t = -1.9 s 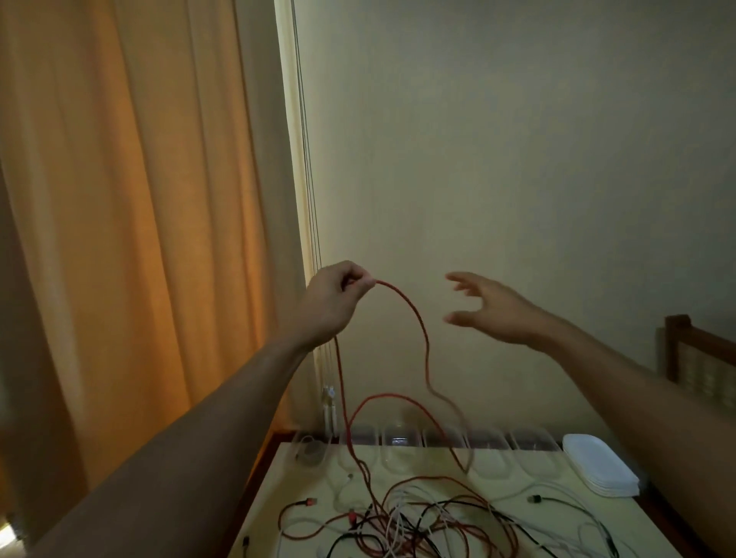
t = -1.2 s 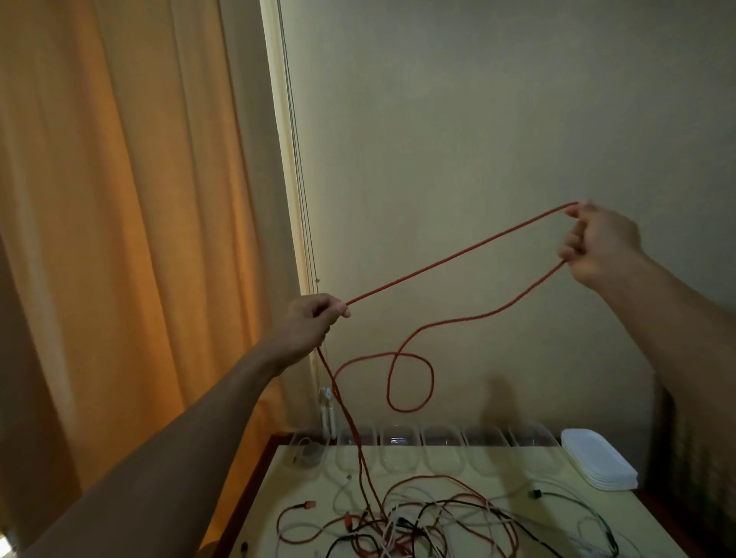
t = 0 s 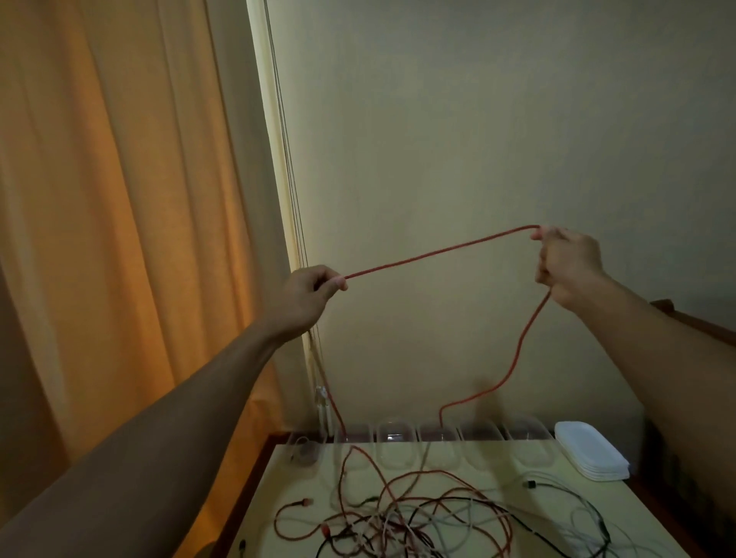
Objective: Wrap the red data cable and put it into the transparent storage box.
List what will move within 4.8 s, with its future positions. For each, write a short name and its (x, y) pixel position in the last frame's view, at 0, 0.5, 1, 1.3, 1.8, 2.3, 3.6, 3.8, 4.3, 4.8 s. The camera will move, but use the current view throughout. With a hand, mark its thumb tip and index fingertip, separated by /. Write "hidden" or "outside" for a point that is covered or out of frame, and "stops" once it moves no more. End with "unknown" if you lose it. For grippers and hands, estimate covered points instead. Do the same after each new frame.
long red data cable: (460, 246) (410, 327) (474, 259) (452, 400) (551, 429) outside outside outside outside outside
left hand: (343, 277)/(347, 288) (354, 280)/(360, 293) (347, 324)/(358, 343) (362, 406)/(379, 428) outside (286, 547)/outside outside outside outside outside
right hand: (545, 228)/(529, 236) (454, 301)/(455, 280) (502, 258)/(491, 275) (487, 415)/(482, 380) (597, 414)/(568, 435) outside outside outside outside unknown

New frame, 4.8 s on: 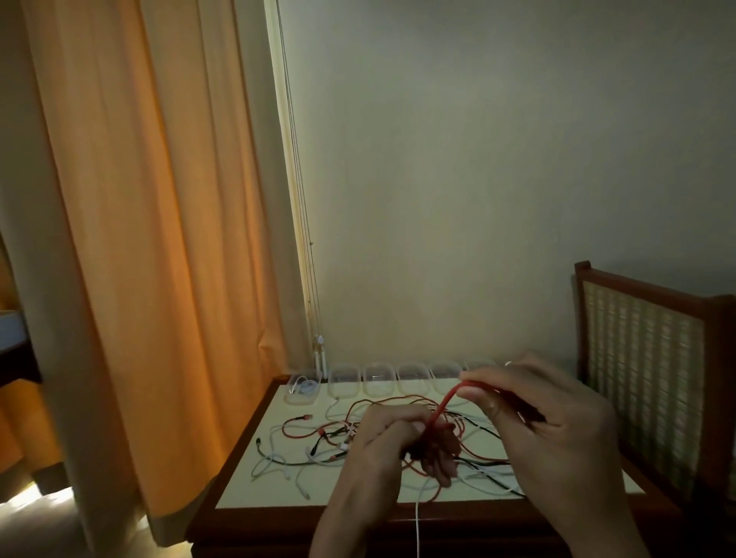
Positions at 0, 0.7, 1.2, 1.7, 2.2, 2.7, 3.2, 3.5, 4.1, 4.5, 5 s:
long red data cable: (437, 416) (397, 370) (430, 415) (445, 455) (406, 393) (396, 360) (464, 439) (413, 378) (436, 411) (444, 433) (407, 359)
left hand: (420, 424)/(455, 448) (388, 362)/(411, 330) (416, 413)/(438, 404) (437, 450)/(481, 469) (395, 379)/(423, 355) (380, 345)/(405, 326) (446, 428)/(499, 450) (404, 371)/(455, 355) (419, 398)/(453, 413) (433, 404)/(483, 464) (386, 338)/(426, 321)
right hand: (467, 388)/(462, 370) (430, 416)/(416, 405) (462, 424)/(453, 412) (462, 401)/(454, 393) (429, 449)/(417, 451) (479, 402)/(467, 392) (482, 355)/(484, 343) (432, 411)/(424, 421) (479, 411)/(479, 392) (474, 388)/(463, 383) (446, 435)/(430, 421)

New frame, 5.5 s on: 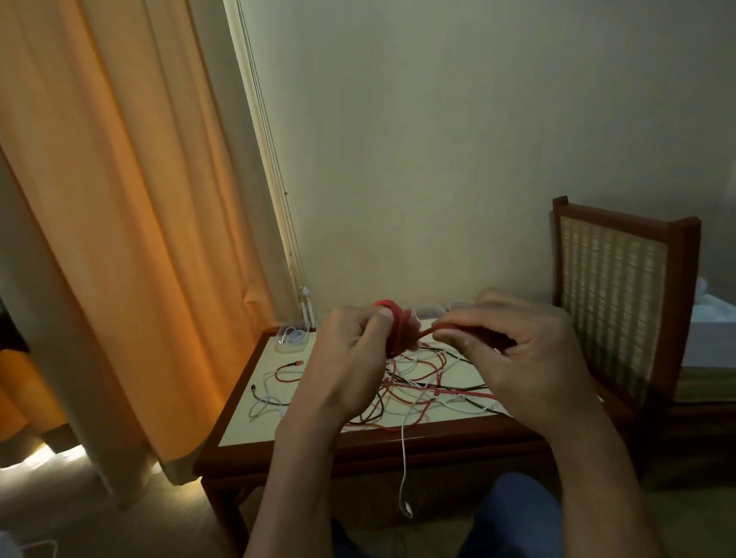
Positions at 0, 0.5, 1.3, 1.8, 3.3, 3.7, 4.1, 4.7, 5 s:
long red data cable: (399, 328) (408, 355) (395, 283) (419, 363) (417, 369) (380, 341) (343, 302) (401, 352) (393, 361)
left hand: (384, 307)/(419, 338) (397, 330)/(443, 384) (385, 278)/(420, 269) (413, 343)/(433, 368) (397, 321)/(453, 387) (347, 306)/(419, 334) (317, 294)/(360, 268) (388, 296)/(408, 366) (367, 304)/(421, 382)
right hand: (438, 335)/(435, 319) (432, 311)/(420, 301) (434, 340)/(430, 325) (449, 314)/(451, 295) (457, 314)/(455, 296) (430, 341)/(420, 323) (411, 372)/(405, 355) (445, 332)/(448, 317) (432, 322)/(425, 311)

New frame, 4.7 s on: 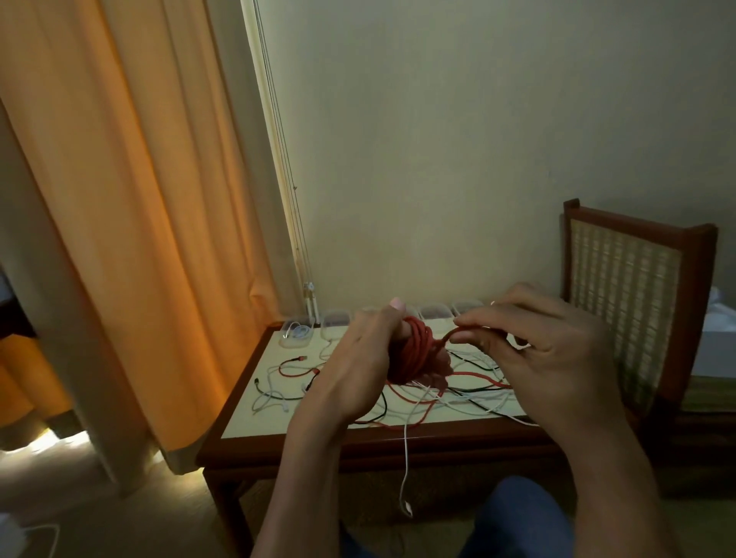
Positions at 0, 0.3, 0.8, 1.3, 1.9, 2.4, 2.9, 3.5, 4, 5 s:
long red data cable: (413, 350) (405, 359) (329, 284) (402, 342) (350, 303) (273, 214) (296, 220) (313, 191) (306, 201) (313, 170)
left hand: (402, 293)/(418, 365) (380, 300)/(433, 381) (306, 276)/(351, 247) (385, 296)/(398, 357) (341, 273)/(354, 293) (267, 187)/(277, 186) (298, 202)/(305, 206) (319, 171)/(324, 177) (313, 179)/(319, 187) (309, 140)/(321, 137)
right hand: (458, 332)/(462, 316) (445, 321)/(438, 310) (408, 377)/(397, 365) (423, 353)/(416, 340) (394, 314)/(386, 307) (396, 286)/(394, 292) (394, 139)/(394, 142) (392, 106)/(394, 107) (419, 85)/(421, 89) (422, 291)/(418, 298)

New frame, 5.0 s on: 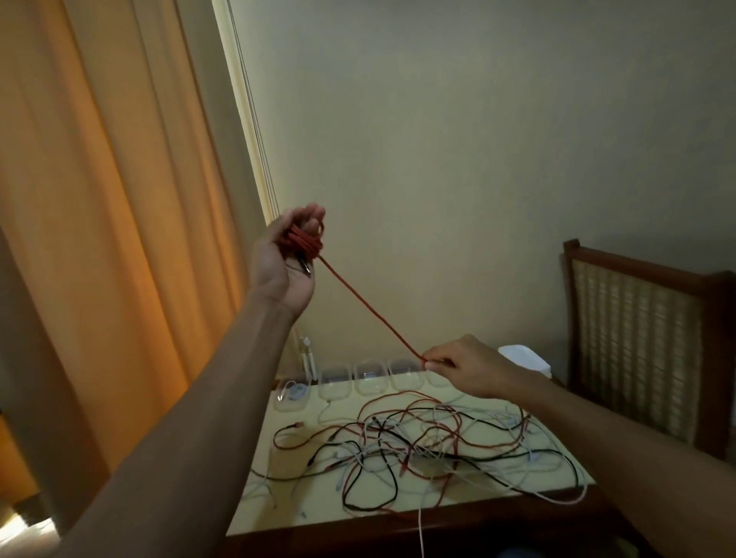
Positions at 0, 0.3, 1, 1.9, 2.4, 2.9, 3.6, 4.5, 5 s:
long red data cable: (304, 244) (281, 269) (382, 389) (395, 326) (389, 370) (423, 422) (379, 385) (380, 412) (407, 453)
left hand: (298, 216)/(311, 213) (284, 246)/(290, 246) (380, 339)/(398, 388) (343, 297)/(440, 323) (350, 339)/(407, 350) (400, 397)/(434, 417) (338, 370)/(419, 375) (359, 369)/(383, 422) (375, 394)/(428, 476)
right hand: (430, 365)/(426, 372) (452, 369)/(441, 363) (463, 230)/(458, 226) (411, 373)/(414, 390) (424, 426)/(419, 426) (422, 353)/(423, 337) (420, 383)/(408, 375) (438, 401)/(433, 390) (432, 361)/(430, 352)

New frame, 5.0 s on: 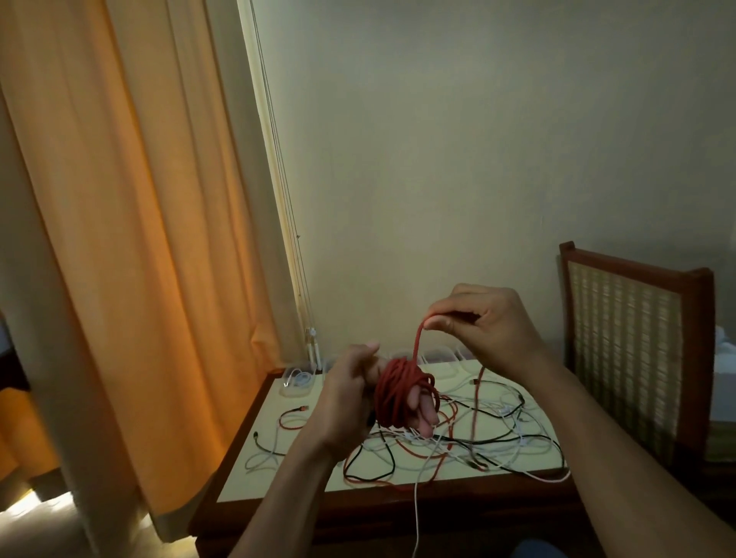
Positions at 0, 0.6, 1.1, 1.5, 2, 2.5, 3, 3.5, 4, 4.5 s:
long red data cable: (401, 392) (368, 317) (366, 342) (408, 392) (353, 351) (368, 359) (386, 401) (385, 419) (402, 408) (399, 398)
left hand: (376, 342)/(418, 405) (332, 305)/(389, 288) (337, 325)/(388, 324) (419, 380)/(435, 407) (346, 324)/(365, 345) (401, 374)/(400, 361) (416, 410)/(410, 421) (410, 409)/(410, 428) (418, 387)/(419, 393) (403, 388)/(404, 372)
right hand: (425, 321)/(424, 315) (404, 375)/(394, 370) (423, 395)/(418, 394) (423, 325)/(425, 313) (395, 372)/(380, 366) (404, 416)/(411, 420) (413, 396)/(393, 349) (406, 400)/(387, 392) (411, 395)/(401, 384) (413, 381)/(406, 375)

